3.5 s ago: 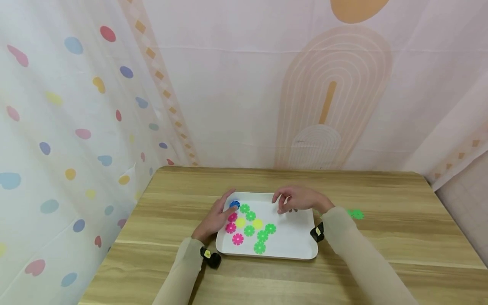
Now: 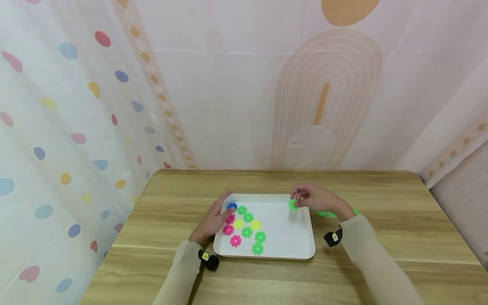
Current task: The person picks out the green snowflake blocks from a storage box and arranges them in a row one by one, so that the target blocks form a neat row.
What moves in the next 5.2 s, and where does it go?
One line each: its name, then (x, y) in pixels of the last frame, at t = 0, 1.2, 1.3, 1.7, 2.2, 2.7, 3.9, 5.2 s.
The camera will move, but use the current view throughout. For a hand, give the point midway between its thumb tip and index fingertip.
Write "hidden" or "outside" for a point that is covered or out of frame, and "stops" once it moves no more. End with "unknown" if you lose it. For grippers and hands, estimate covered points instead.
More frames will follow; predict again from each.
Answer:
green snowflake block: (294, 205) (352, 200) (356, 200) (367, 206) (368, 213) (366, 213) stops
right hand: (281, 202) (340, 196) (345, 197) (355, 203) (356, 209) (354, 210) (353, 210) (264, 202)

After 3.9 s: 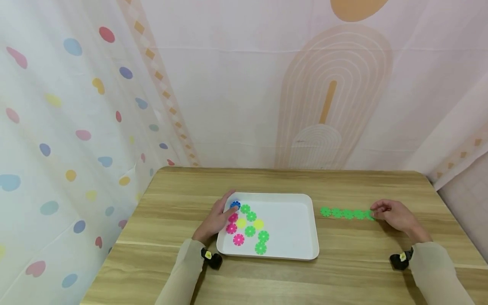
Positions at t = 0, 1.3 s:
right hand: (358, 211) (268, 201)

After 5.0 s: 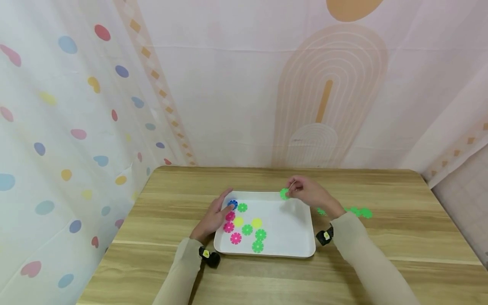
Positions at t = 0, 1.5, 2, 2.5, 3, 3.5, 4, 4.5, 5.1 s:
green snowflake block: (285, 194) (372, 199) (378, 208) (377, 212) stops
right hand: (275, 191) (360, 196) (367, 206) (367, 209) (367, 210) (368, 209) (344, 194) (302, 185) (253, 197)

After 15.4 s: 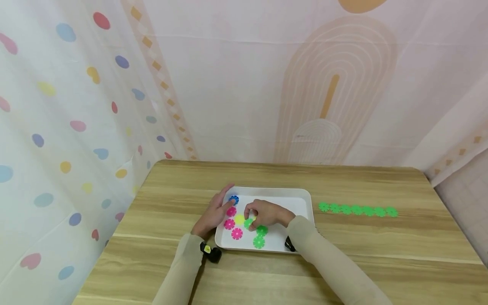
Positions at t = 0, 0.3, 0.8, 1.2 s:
right hand: (236, 224) (237, 223) (239, 219) (241, 214)

